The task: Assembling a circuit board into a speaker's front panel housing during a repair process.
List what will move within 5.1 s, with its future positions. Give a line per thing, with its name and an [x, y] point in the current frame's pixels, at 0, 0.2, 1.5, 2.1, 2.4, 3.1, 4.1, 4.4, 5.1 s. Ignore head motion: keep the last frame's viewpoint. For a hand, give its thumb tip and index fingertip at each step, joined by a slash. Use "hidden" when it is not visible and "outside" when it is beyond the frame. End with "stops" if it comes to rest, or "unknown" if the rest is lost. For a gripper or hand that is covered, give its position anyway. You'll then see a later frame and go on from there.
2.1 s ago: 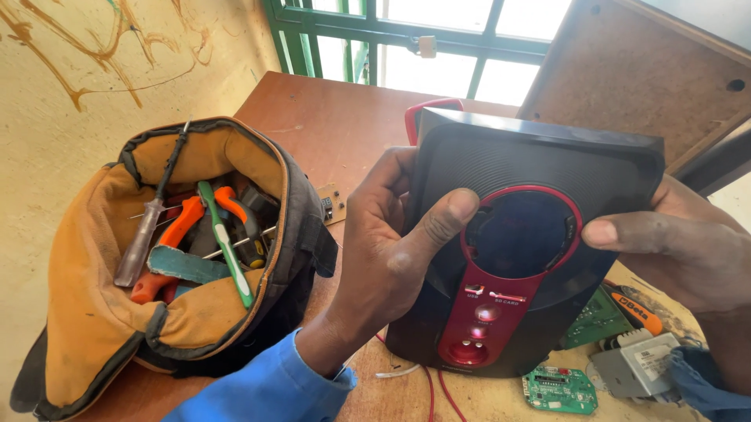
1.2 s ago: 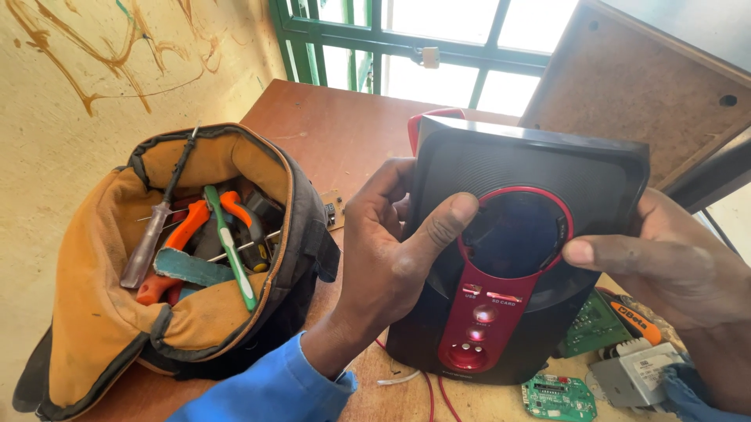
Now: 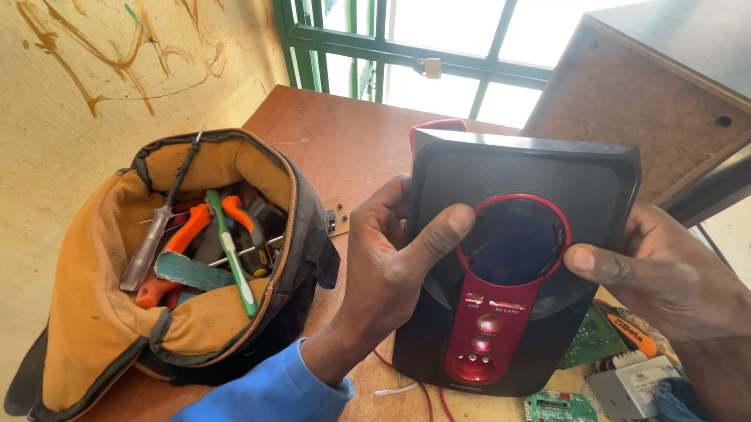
black speaker front panel with red trim: [507, 267] [509, 267] [496, 266] [507, 239] stops
left hand: [466, 211]/[464, 185] [470, 213]/[472, 185] [459, 208]/[466, 176] [456, 202]/[458, 164] [456, 206]/[456, 162] [451, 205]/[455, 156] [453, 208]/[452, 154] [454, 208]/[452, 156] [453, 212]/[454, 161]
right hand: [572, 253]/[539, 214] [572, 242]/[543, 220] [564, 243]/[537, 214] [579, 238]/[552, 197] [582, 237]/[559, 172] [579, 233]/[554, 167] [581, 229]/[549, 179] [580, 231]/[549, 177] [577, 244]/[548, 189]

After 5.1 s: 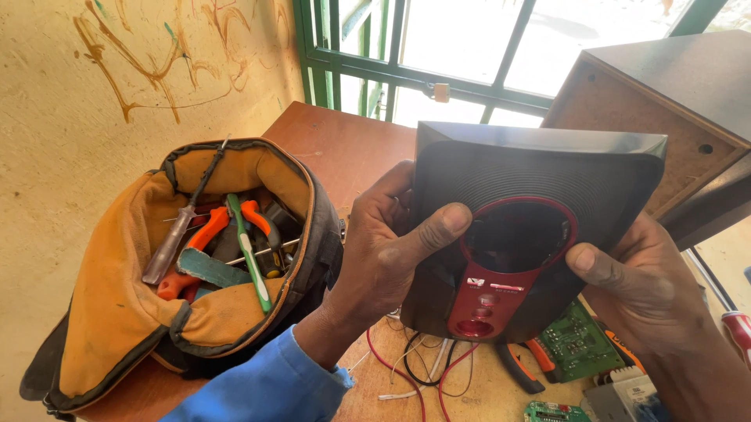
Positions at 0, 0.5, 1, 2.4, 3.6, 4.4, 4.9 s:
black speaker front panel with red trim: [513, 239] [515, 241] [512, 242] [504, 256] [427, 326] stops
left hand: [465, 213]/[466, 170] [462, 210]/[467, 165] [452, 207]/[460, 161] [422, 216]/[446, 181] [366, 325]/[365, 284] [371, 331]/[368, 281] [373, 334]/[367, 283]
right hand: [576, 252]/[550, 203] [548, 281]/[534, 216] [551, 281]/[537, 231] [537, 300]/[527, 245] [451, 379]/[438, 324] [436, 326]/[459, 319] [424, 321]/[430, 298]

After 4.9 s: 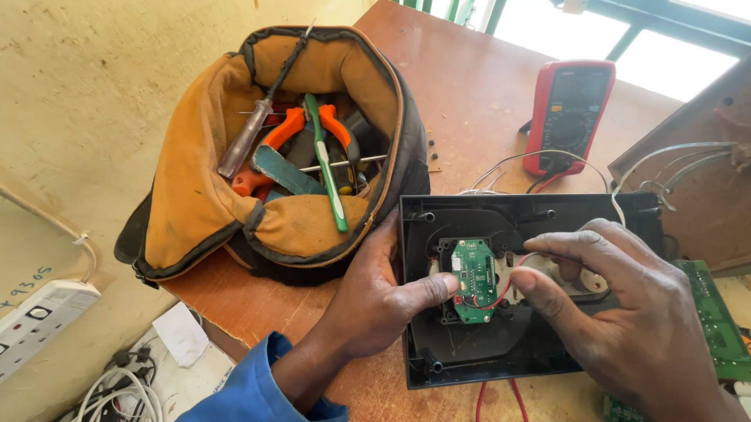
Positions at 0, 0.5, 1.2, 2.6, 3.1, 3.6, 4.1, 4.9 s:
black speaker front panel with red trim: [528, 287] [532, 287] [544, 288] [544, 260] [528, 254] [530, 271] stops
small display module with green board and red wire: [472, 280] [474, 285] [476, 291] [465, 289] [466, 280] [481, 295] [508, 306] [521, 317]
left hand: [459, 278]/[457, 219] [459, 280]/[458, 225] [461, 284]/[458, 231] [460, 293]/[420, 229] [465, 292]/[420, 228] [492, 317]/[442, 278] [516, 355]/[458, 280] [531, 311]/[537, 272]
right hand: [520, 276]/[530, 251] [508, 287]/[513, 258] [506, 285]/[516, 274] [474, 360]/[527, 258] [570, 309]/[618, 207] [584, 301]/[593, 283] [596, 285]/[605, 280] [554, 345]/[564, 282]

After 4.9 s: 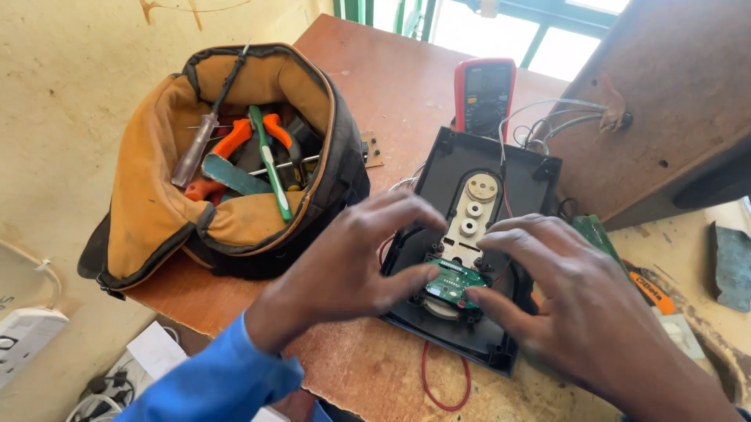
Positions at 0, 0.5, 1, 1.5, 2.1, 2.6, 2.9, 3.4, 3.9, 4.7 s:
small display module with green board and red wire: [455, 285] [448, 285] [447, 286] [440, 285] [437, 283] [443, 282] stops
rectangular green circuit board with three potentiometers: [596, 240] [596, 240] [596, 240] [596, 240] [627, 256] [695, 277] [694, 265] [677, 273] [524, 200] [504, 199]
left hand: [440, 269]/[443, 237] [450, 284]/[450, 247] [450, 289]/[449, 254] [458, 281]/[456, 250] [457, 298]/[454, 251] [458, 314]/[456, 263] [451, 282]/[446, 239] [446, 247]/[436, 227] [431, 167]/[433, 150] [424, 167]/[435, 158]
right hand: [470, 298]/[474, 245] [450, 310]/[461, 259] [448, 310]/[456, 265] [613, 247]/[612, 245] [653, 268]/[659, 270] outside/[749, 287] [735, 279]/[743, 277] [728, 287]/[745, 273] [535, 176]/[500, 181] [485, 169]/[499, 178]

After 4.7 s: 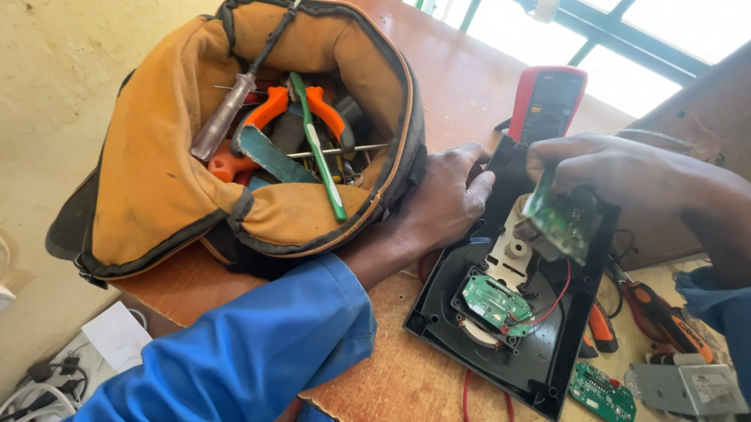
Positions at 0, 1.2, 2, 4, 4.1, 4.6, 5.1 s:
black speaker front panel with red trim: [513, 272] [517, 277] [515, 275] [531, 263] [531, 264] [535, 269] [528, 277]
rectangular green circuit board with three potentiometers: [564, 217] [539, 230] [541, 218] hidden hidden [573, 241] [549, 239]
left hand: [493, 172]/[499, 162] [493, 176]/[502, 168] [492, 175]/[500, 165] [519, 184]/[528, 149] [519, 184]/[528, 149] [518, 188]/[530, 159] [513, 192]/[525, 170]
right hand: [551, 182]/[565, 195] [529, 201]/[526, 200] [523, 256]/[548, 197] unknown

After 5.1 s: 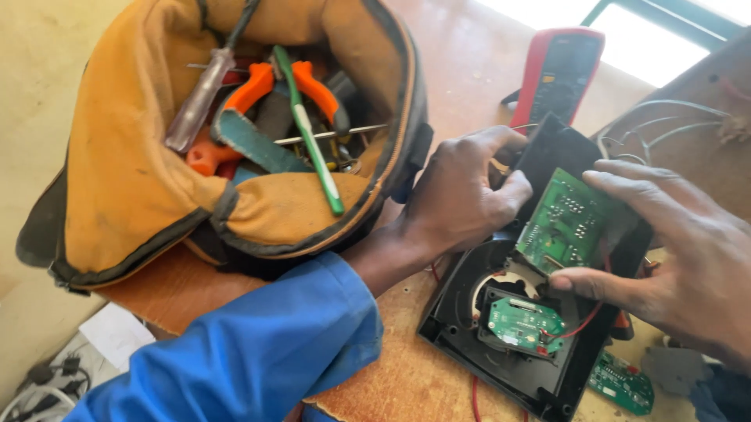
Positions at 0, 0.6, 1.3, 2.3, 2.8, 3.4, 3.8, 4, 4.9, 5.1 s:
black speaker front panel with red trim: [542, 267] [552, 275] [567, 278] [573, 296] [573, 296] [573, 296] [573, 296] [573, 296] [564, 297] [572, 296]
small display module with green board and red wire: [524, 326] [536, 327] [537, 327] [579, 326] [625, 325] outside outside outside outside outside
rectangular green circuit board with three potentiometers: [566, 225] [573, 230] [600, 232] [664, 263] [664, 263] [664, 263] [664, 263] [664, 263] [624, 258] [638, 249]
left hand: [526, 176]/[539, 150] [531, 180]/[543, 158] [547, 181]/[596, 185] [599, 378]/[613, 322] [641, 354]/[662, 306] outside outside outside/[725, 185] [579, 252]/[588, 258] [602, 245]/[591, 250]
right hand: [561, 287]/[584, 182] [527, 369]/[539, 318] [614, 325]/[589, 316] [690, 307]/[656, 300] [744, 290]/[724, 290] outside outside outside [603, 383]/[595, 354] [636, 383]/[621, 341]

